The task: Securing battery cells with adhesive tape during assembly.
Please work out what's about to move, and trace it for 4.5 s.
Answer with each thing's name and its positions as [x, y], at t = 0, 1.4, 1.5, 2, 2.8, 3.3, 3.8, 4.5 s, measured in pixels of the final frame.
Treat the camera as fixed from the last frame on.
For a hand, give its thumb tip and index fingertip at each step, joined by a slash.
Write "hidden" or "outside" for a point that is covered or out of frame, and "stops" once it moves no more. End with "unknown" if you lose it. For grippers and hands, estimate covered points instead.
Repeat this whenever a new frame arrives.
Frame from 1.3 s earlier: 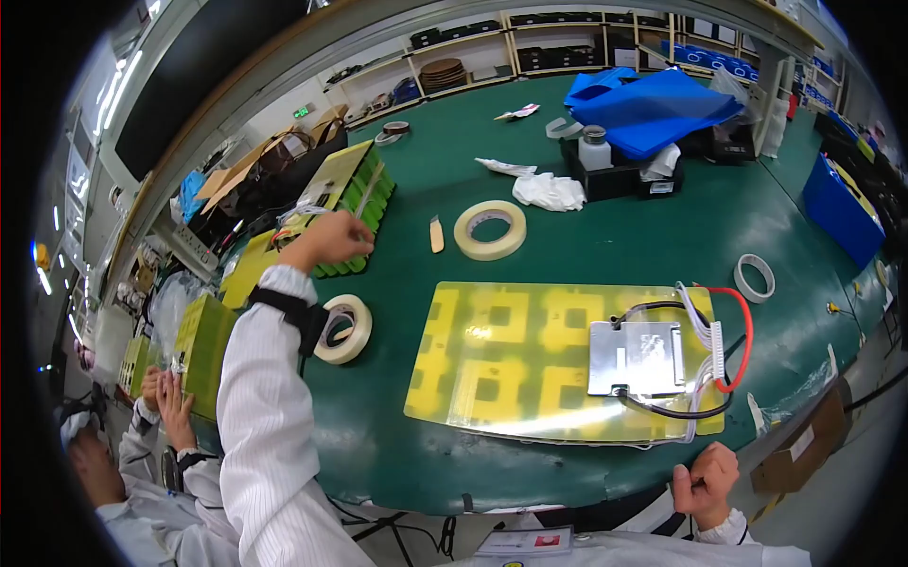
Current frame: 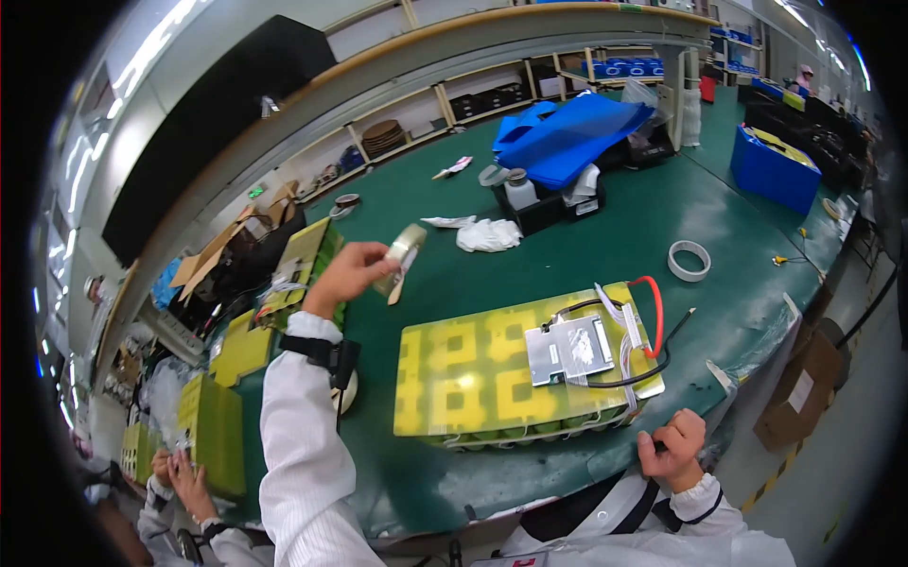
roll of translucent filament tape: [400, 259] outside outside outside outside outside [388, 539] [391, 554]
left hand: [397, 265]/[397, 265] outside outside outside [336, 563]/[351, 537] [378, 553]/[396, 526] [369, 560]/[400, 533] outside/[375, 551]
right hand: [644, 435]/[657, 443] outside outside outside/[427, 561] outside outside [397, 549]/[400, 525] [415, 498]/[424, 533]

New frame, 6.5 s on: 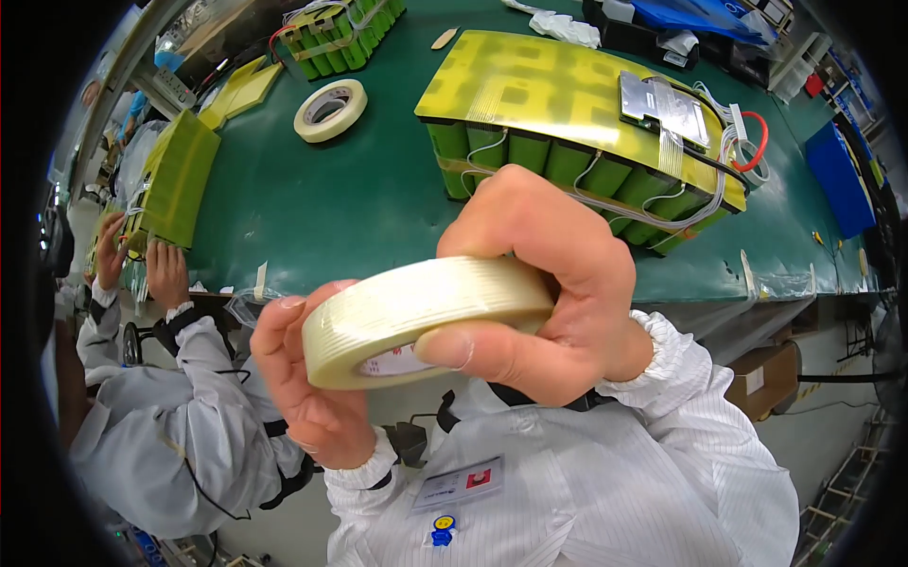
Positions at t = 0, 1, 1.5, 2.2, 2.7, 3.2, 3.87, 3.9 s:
roll of translucent filament tape: [423, 320] [355, 330] [319, 314] [405, 382] [524, 395] [541, 400] [525, 371] [527, 373]
left hand: [288, 435]/[283, 297] [250, 338]/[300, 297] [257, 309]/[299, 268] [292, 367]/[364, 315] [491, 397]/[488, 400] [530, 424]/[521, 415] [486, 419]/[501, 386] [489, 419]/[500, 385]
right hand: [437, 352]/[453, 273] [417, 409]/[385, 256] [410, 409]/[373, 304] [454, 400]/[444, 380] [541, 405]/[533, 375] [669, 228]/[691, 231] [563, 382]/[569, 359] [565, 384]/[570, 361]

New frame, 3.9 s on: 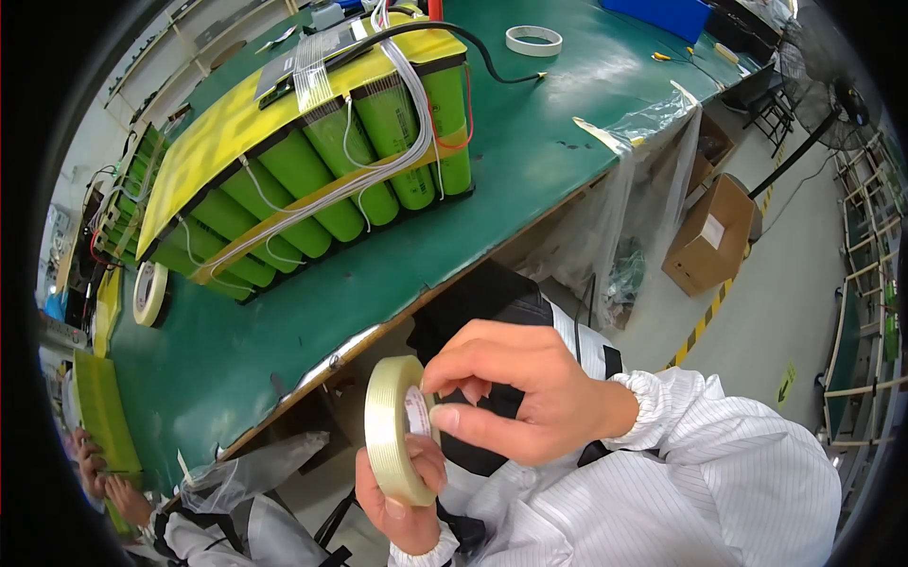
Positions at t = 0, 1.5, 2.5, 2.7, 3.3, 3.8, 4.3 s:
roll of translucent filament tape: [402, 430] [352, 450] [359, 376] [353, 359] [299, 395] [288, 406] [308, 406]
left hand: [389, 504]/[407, 450] [483, 511]/[416, 435] [484, 429]/[428, 378] [470, 408]/[422, 369] [406, 458]/[327, 401] [421, 450]/[338, 419] [434, 450]/[360, 415]
right hand: [448, 417]/[432, 389] [463, 510]/[455, 486] [456, 409]/[460, 387] [445, 378]/[447, 368] [369, 396]/[355, 378] [362, 416]/[341, 399] [382, 412]/[373, 408]

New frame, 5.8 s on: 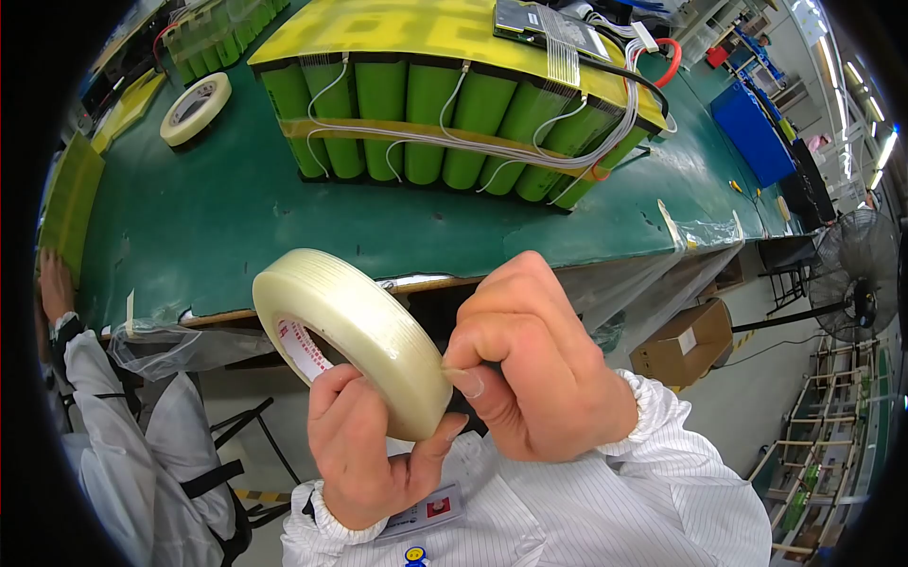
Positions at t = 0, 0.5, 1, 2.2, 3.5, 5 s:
roll of translucent filament tape: [350, 342] [358, 343] [336, 345] [326, 352] [379, 392] [264, 388]
left hand: [463, 425]/[393, 362] [444, 412]/[384, 363] [437, 406]/[374, 364] [424, 406]/[363, 367] [426, 434]/[399, 397] [297, 405]/[296, 391]
right hand: [450, 364]/[456, 358] [472, 381]/[457, 395] [452, 360]/[427, 330] [450, 369]/[431, 349] [447, 378]/[449, 376] [270, 348]/[277, 330]

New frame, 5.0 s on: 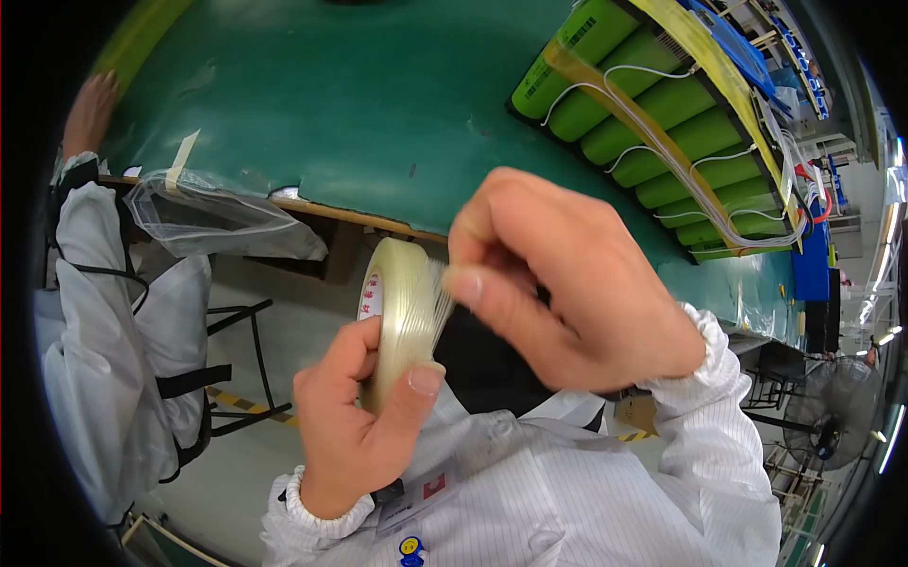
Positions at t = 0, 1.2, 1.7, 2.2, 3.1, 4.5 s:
roll of translucent filament tape: [396, 323] [393, 379] [400, 394] [383, 388] [375, 349] [409, 338]
left hand: [426, 354]/[408, 332] [390, 348]/[390, 348] [397, 366]/[412, 341] [391, 338]/[405, 328] [370, 322]/[375, 299] [359, 353]/[363, 330]
right hand: [460, 285]/[481, 269] [435, 198]/[476, 200] [438, 212]/[469, 203] [313, 276]/[300, 209] [694, 428]/[691, 399] outside

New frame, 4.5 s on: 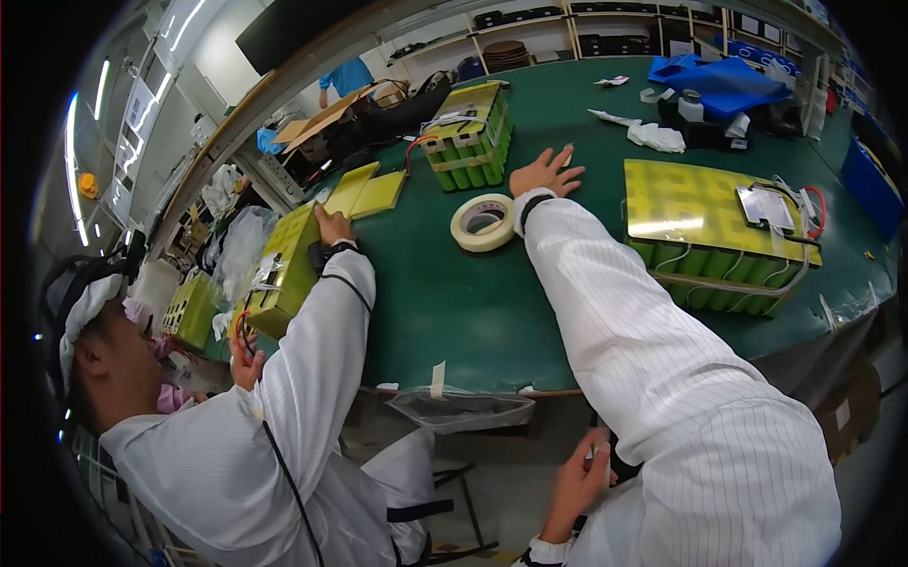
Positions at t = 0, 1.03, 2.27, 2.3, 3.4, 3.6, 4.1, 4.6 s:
roll of translucent filament tape: [602, 456] [609, 460] [586, 468] [585, 474] [602, 490] stops
small beige-handled cutter blade: [566, 156] hidden [638, 368] [640, 370] [601, 432] [594, 438] [585, 437] [582, 432]
left hand: [566, 476]/[566, 461] [616, 439]/[613, 421] [613, 447]/[608, 427] [600, 450]/[599, 430] [591, 462]/[601, 459] [589, 464]/[597, 461] [578, 466]/[589, 464] [579, 456]/[592, 458]
right hand: [529, 169]/[553, 148] [549, 182]/[561, 177] [678, 385]/[670, 376] [670, 392]/[664, 384] [624, 439]/[619, 426] [624, 444]/[617, 428] [604, 455]/[609, 442] [608, 442]/[604, 429]

